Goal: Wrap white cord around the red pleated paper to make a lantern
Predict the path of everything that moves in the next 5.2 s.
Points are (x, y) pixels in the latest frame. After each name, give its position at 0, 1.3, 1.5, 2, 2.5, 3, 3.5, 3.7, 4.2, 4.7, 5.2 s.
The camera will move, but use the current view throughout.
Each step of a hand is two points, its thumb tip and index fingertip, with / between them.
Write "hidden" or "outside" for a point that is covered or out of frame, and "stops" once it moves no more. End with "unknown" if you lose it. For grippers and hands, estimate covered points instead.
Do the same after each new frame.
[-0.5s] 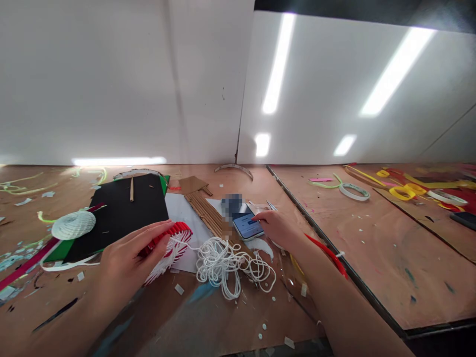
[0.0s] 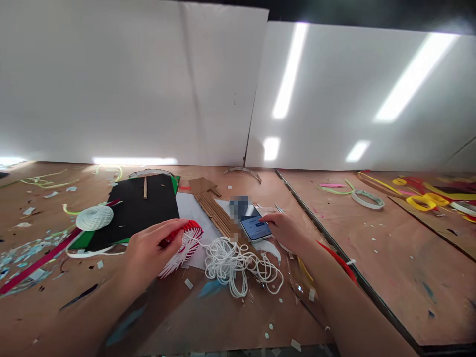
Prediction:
red pleated paper lantern: (183, 244) (168, 248) (156, 232) (151, 225) (164, 238) (176, 250) (178, 248) (178, 249) (175, 244) (184, 260) (182, 261)
white cord: (238, 263) (233, 303) (221, 295) (226, 279) (268, 282) (266, 285) (258, 289) (256, 284) (258, 294) stops
left hand: (182, 231)/(189, 222) (167, 222)/(177, 217) (145, 208)/(158, 202) (132, 205)/(144, 197) unknown
right hand: (270, 222)/(258, 222) (183, 254)/(188, 258) (195, 241)/(196, 242) (205, 232)/(206, 236) (208, 255)/(212, 246) (218, 255)/(216, 246) (212, 256)/(206, 242) (197, 261)/(194, 249) (197, 257)/(203, 234) (199, 259)/(209, 229) (195, 258)/(207, 228)

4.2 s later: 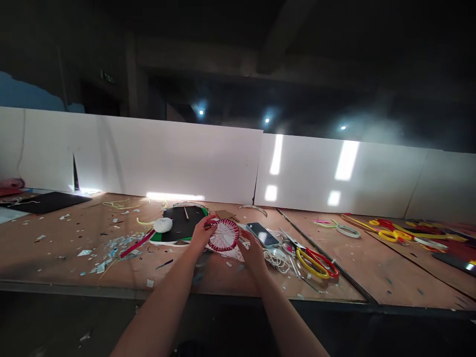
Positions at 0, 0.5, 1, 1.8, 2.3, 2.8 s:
red pleated paper lantern: (224, 235) (232, 241) (231, 241) (231, 241) (223, 240) (235, 238)
left hand: (218, 223)/(216, 217) (230, 241)/(230, 223) (230, 240)/(231, 224) (228, 233)/(229, 224) (219, 230)/(218, 225) (234, 232)/(238, 231)
right hand: (238, 241)/(239, 231) (240, 241)/(243, 227) (238, 239)/(242, 228) (237, 241)/(240, 227) (237, 243)/(240, 230) (243, 248)/(241, 251)

